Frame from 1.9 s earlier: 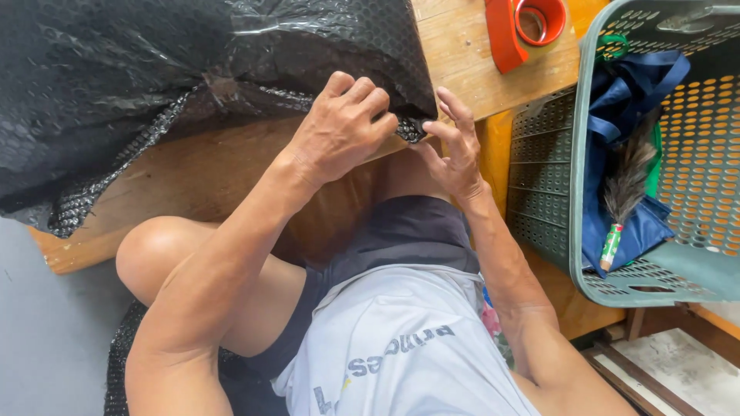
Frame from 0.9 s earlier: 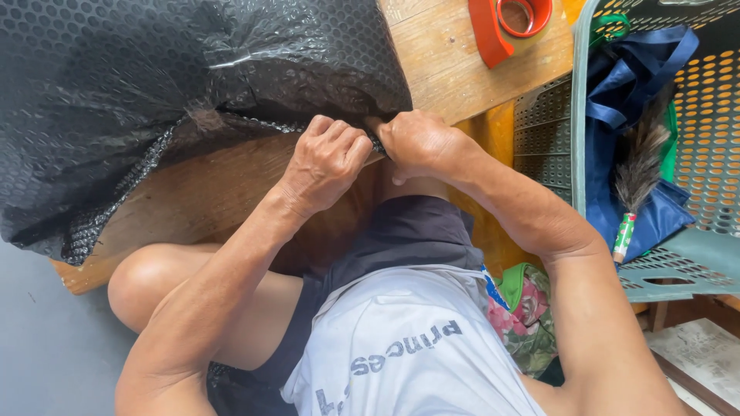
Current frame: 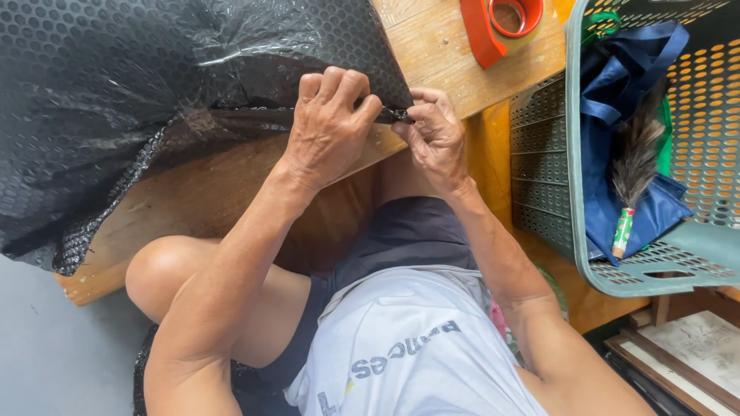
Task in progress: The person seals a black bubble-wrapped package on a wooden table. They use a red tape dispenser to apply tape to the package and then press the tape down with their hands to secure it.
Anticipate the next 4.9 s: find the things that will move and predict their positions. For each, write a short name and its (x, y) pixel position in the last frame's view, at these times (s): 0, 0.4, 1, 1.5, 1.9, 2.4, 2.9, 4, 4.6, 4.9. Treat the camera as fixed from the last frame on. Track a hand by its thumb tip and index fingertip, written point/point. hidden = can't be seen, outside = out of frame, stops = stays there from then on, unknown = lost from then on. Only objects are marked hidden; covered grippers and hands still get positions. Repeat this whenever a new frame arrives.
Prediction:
black bubble-wrapped package: (168, 95) (170, 88) (181, 87) (174, 87) (173, 93) (171, 93) (178, 89) (191, 88) (216, 82) (215, 82)
left hand: (354, 95)/(363, 112) (368, 95)/(378, 109) (384, 92)/(383, 106) (421, 128)/(405, 113) (403, 142)/(396, 108) (403, 137)/(401, 105) (395, 119)/(403, 115) (386, 111)/(391, 113) (392, 110)/(396, 117) (395, 112)/(398, 108)
right hand: (395, 124)/(401, 121) (403, 109)/(403, 114) (400, 103)/(409, 104) (400, 104)/(398, 112) (400, 104)/(398, 115) (412, 103)/(405, 111) (395, 134)/(404, 130) (405, 119)/(407, 114) (491, 116)/(487, 118) (496, 117)/(506, 123)

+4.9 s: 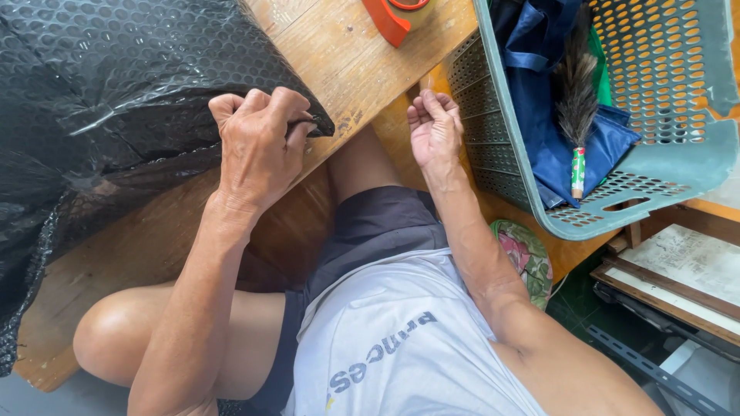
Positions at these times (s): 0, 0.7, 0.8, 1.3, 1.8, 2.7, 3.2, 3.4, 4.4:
black bubble-wrapped package: (92, 144) (72, 165) (68, 167) (66, 168) (65, 167) (58, 165) (46, 168) (44, 166) (67, 144)
strip of clear tape: (424, 84) (328, 108) (319, 106) (309, 96) (307, 94) (319, 111) (317, 109) stops
left hand: (308, 121)/(307, 118) (295, 117)/(295, 109) (294, 117)/(294, 108) (292, 116)/(291, 102) (292, 115)/(290, 101) (288, 125)/(284, 103) (284, 136)/(287, 109) (308, 135)/(289, 109) (307, 113)/(306, 101)
right hand: (427, 92)/(438, 95) (338, 132)/(322, 88) (332, 132)/(309, 85) (325, 128)/(289, 83) (323, 129)/(286, 80) (322, 136)/(323, 47) (314, 126)/(322, 122) (317, 125)/(322, 123) (312, 114)/(317, 118)

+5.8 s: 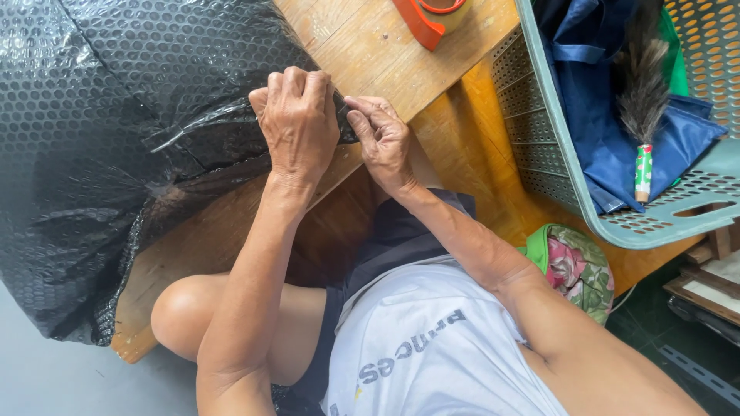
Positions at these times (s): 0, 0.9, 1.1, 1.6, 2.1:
black bubble-wrapped package: (136, 148) (135, 149) (134, 150) (132, 152) (124, 158)
left hand: (320, 78)/(323, 91) (328, 90)/(328, 75) (326, 90)/(327, 74) (324, 92)/(327, 75) (302, 100)/(294, 74)
right hand: (351, 114)/(346, 100) (334, 138)/(345, 107) (333, 139)/(359, 98) (340, 109)/(341, 100) (341, 120)/(351, 96)

